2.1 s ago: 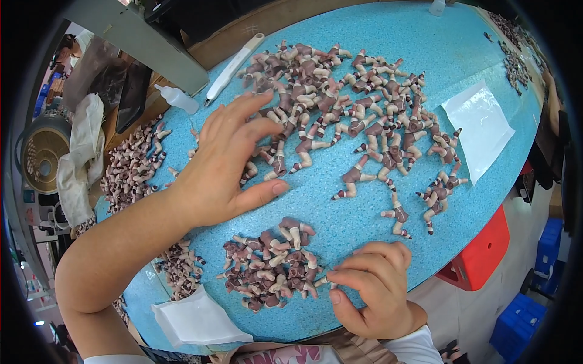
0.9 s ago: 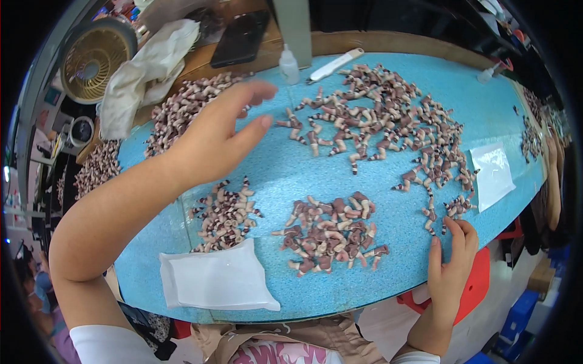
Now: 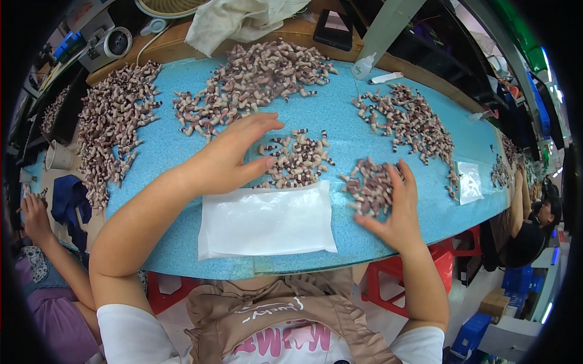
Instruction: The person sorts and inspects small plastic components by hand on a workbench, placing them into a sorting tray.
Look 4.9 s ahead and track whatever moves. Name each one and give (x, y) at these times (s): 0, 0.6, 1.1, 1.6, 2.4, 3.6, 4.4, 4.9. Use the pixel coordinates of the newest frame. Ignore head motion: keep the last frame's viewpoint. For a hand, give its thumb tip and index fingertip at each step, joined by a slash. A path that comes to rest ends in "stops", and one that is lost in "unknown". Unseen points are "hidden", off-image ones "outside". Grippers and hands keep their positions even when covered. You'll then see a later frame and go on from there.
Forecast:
large bunch of assembled doll legs: (269, 71) (269, 71) (269, 71) (269, 71) (262, 74) (282, 71) (269, 74) (269, 76)
pile of mauve doll hip parts: (372, 188) (356, 182) (356, 182) (356, 182) (356, 182) (381, 188) (365, 187) (365, 187)
spread pile of assembled doll legs: (408, 123) (408, 123) (408, 123) (408, 123) (408, 123) (408, 123) (421, 120) (404, 105)
left hand: (267, 157)/(281, 128) (250, 119)/(260, 107) (281, 149)/(303, 135) (283, 156)/(300, 137) (254, 119)/(243, 58) (352, 218)/(382, 163) (231, 116)/(213, 67) (260, 115)/(249, 54)
right hand: (360, 217)/(390, 166) (347, 157)/(347, 140) (348, 142)/(344, 132) (348, 154)/(351, 148) (283, 112)/(291, 56) (366, 217)/(394, 162) (355, 129)/(356, 105) (279, 111)/(285, 50)

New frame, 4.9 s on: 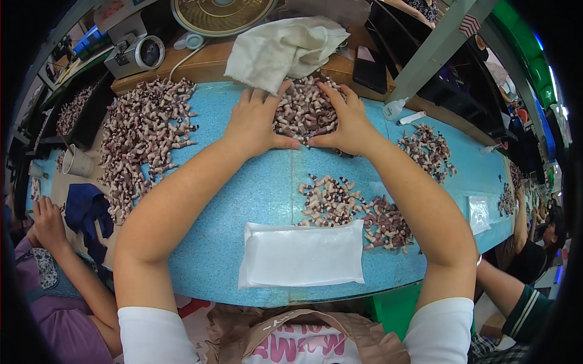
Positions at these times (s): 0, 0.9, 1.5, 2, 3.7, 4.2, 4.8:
large bunch of assembled doll legs: (305, 109) (318, 99) (401, 120) (442, 285) (407, 307) stops
smaller bunch of assembled doll legs: hidden hidden hidden (320, 110) (309, 113) (314, 115) (366, 100)
left hand: (294, 148)/(286, 84) (294, 114)/(309, 74) (369, 128)/(403, 87) (426, 295)/(441, 261) (298, 147)/(295, 78) (303, 152)/(310, 87) (345, 122)/(363, 67)
right hand: (313, 145)/(321, 84) (322, 133)/(326, 76) (395, 163)/(413, 97) (433, 312)/(447, 267) (315, 144)/(328, 84) (313, 144)/(321, 85) (360, 134)/(370, 91)

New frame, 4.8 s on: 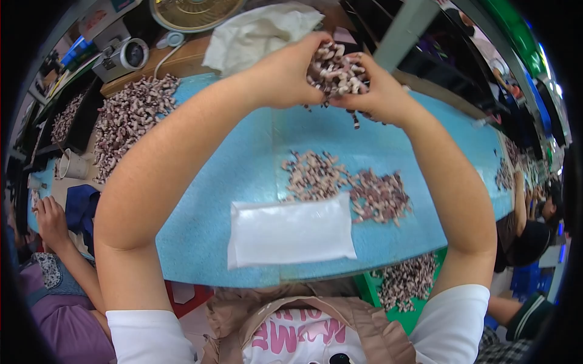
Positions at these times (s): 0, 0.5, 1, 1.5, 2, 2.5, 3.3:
smaller bunch of assembled doll legs: (337, 73) (466, 259) (429, 291) hidden hidden hidden hidden
pile of mauve doll hip parts: (379, 197) (379, 197) (379, 197) (371, 192) (380, 175) (376, 167) (358, 128)
pile of cream striped doll calves: (315, 176) (315, 176) (315, 176) (315, 176) (306, 182) (299, 171) (298, 178)
left hand: (317, 95)/(330, 41) (451, 282)/(460, 232) (412, 341)/(430, 317) (297, 160)/(302, 140) (336, 168)/(339, 160) (302, 156)/(303, 149) (303, 158)/(298, 149)
right hand: (333, 105)/(341, 64) (456, 287)/(464, 251) (457, 260)/(465, 242) (356, 201)/(354, 173) (374, 187)/(375, 161) (362, 195)/(383, 148) (327, 132)/(327, 113)

